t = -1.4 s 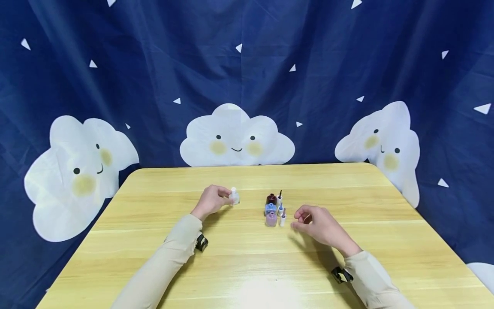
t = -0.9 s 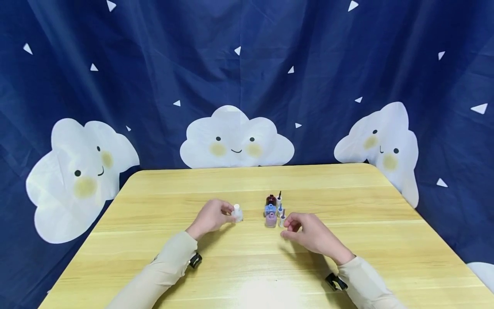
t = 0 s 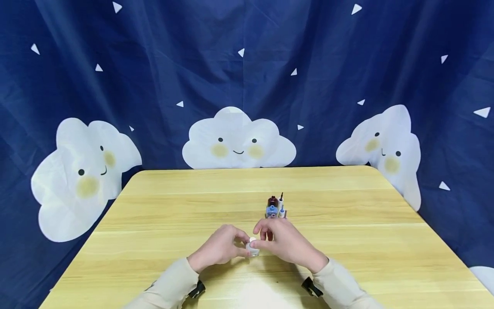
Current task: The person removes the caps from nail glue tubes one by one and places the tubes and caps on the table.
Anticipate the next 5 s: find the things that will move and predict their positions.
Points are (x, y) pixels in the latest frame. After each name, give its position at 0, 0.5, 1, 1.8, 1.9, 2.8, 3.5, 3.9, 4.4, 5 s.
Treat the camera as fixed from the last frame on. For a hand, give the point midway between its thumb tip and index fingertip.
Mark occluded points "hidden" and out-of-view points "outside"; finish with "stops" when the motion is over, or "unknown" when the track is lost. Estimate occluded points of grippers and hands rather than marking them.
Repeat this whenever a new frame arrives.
right hand: (251, 241) (251, 250) (251, 253) (250, 250) (251, 250) (252, 251) stops

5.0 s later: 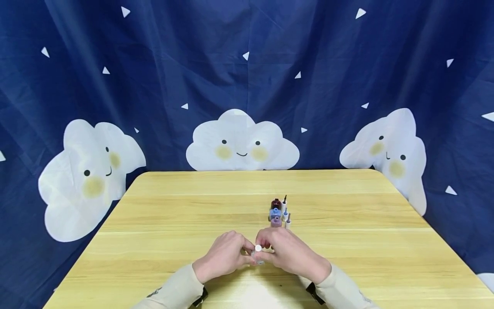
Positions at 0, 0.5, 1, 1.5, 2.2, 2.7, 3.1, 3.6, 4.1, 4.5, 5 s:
right hand: (254, 256) (254, 254) (253, 254) (251, 254) (253, 254) (253, 252) (253, 252) (254, 252) (252, 251) (253, 252) (261, 248)

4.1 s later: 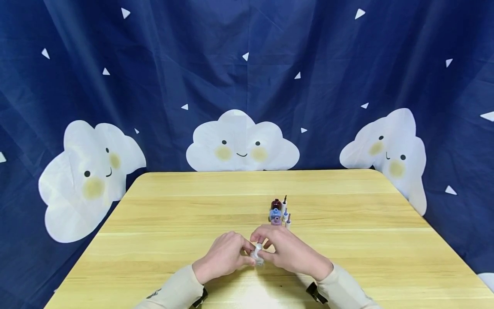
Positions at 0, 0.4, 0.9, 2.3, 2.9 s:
small clear glass bottle: (259, 259) (258, 259) (259, 259) (259, 255) (270, 243)
white cap with clear brush: (259, 247) (259, 248) (263, 247) (279, 231) (291, 229)
left hand: (256, 262) (256, 262) (257, 261) (257, 259) (269, 245)
right hand: (253, 251) (254, 253) (262, 248) (276, 233) (291, 235)

